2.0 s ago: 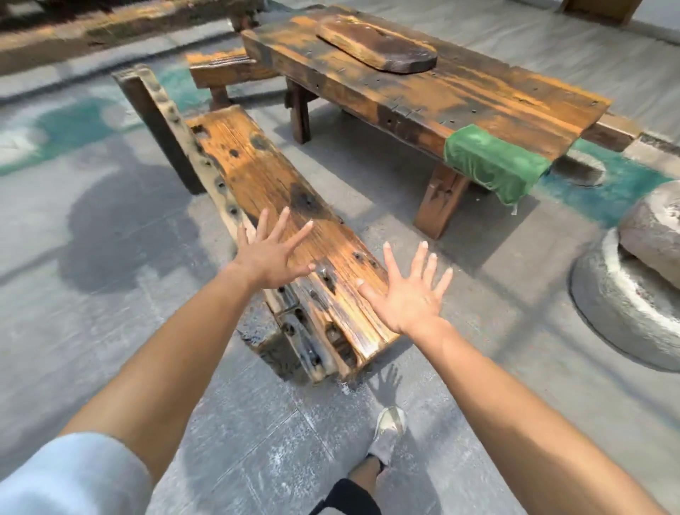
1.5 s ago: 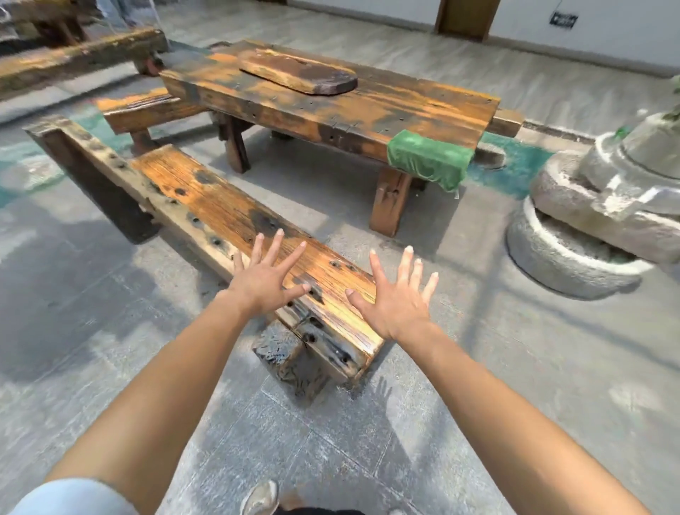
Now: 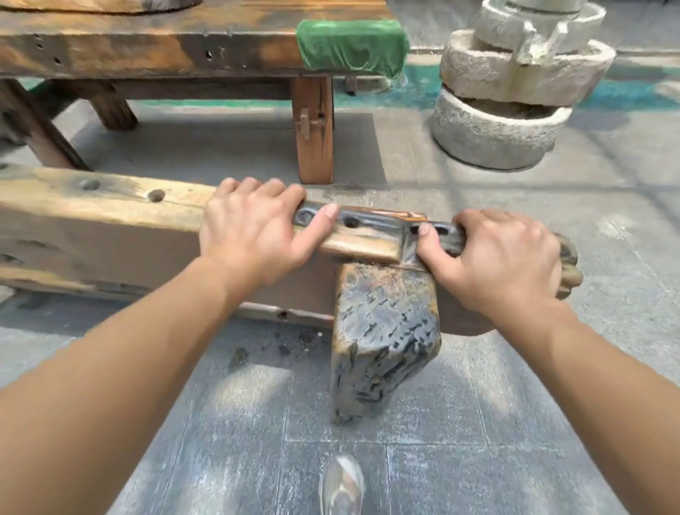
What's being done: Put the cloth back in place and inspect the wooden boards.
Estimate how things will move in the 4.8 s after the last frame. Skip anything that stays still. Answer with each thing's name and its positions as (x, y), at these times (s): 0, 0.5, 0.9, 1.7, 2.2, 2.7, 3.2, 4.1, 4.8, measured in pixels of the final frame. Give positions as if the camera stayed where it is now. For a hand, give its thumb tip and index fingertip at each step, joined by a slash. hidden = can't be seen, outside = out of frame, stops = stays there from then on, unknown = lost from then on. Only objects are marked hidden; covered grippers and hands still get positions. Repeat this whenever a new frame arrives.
long wooden bench with backrest: (170, 234) (173, 196) hidden hidden (102, 234) stops
left hand: (327, 208)/(286, 215) (341, 164)/(292, 182) unknown
right hand: (426, 229)/(464, 247) (430, 174)/(460, 195) unknown

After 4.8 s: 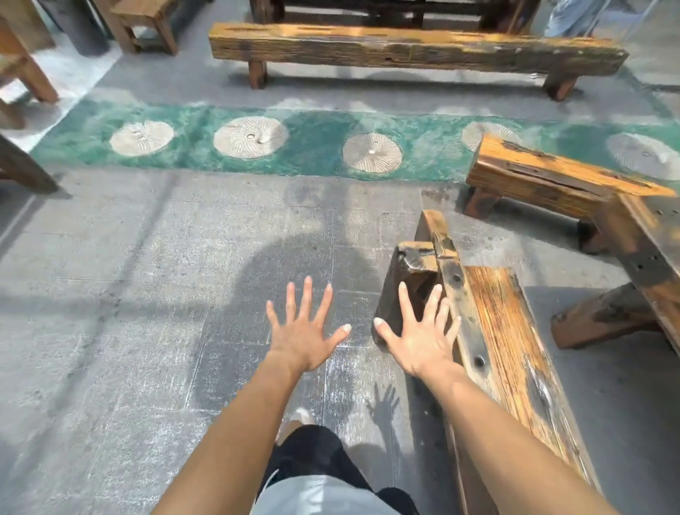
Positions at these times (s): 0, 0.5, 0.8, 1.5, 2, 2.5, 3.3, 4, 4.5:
short thick wooden bench: (568, 181) (568, 181) (568, 181) (568, 181) (568, 181) (568, 181) (568, 181) (548, 187) (556, 185)
left hand: (349, 320)/(326, 283) (349, 170)/(342, 152) (382, 135)/(381, 122) (458, 82)/(463, 74) (509, 40)/(517, 39) (548, 53)/(565, 50) (545, 104)/(566, 112) (506, 148)/(515, 150) (504, 151)/(513, 146)
right hand: (378, 315)/(405, 283) (376, 183)/(401, 173) (399, 150)/(423, 140) (469, 93)/(492, 93) (515, 67)/(534, 72) (542, 79)/(553, 92) (537, 108)/(537, 112) (507, 142)/(502, 151) (501, 145)/(504, 144)

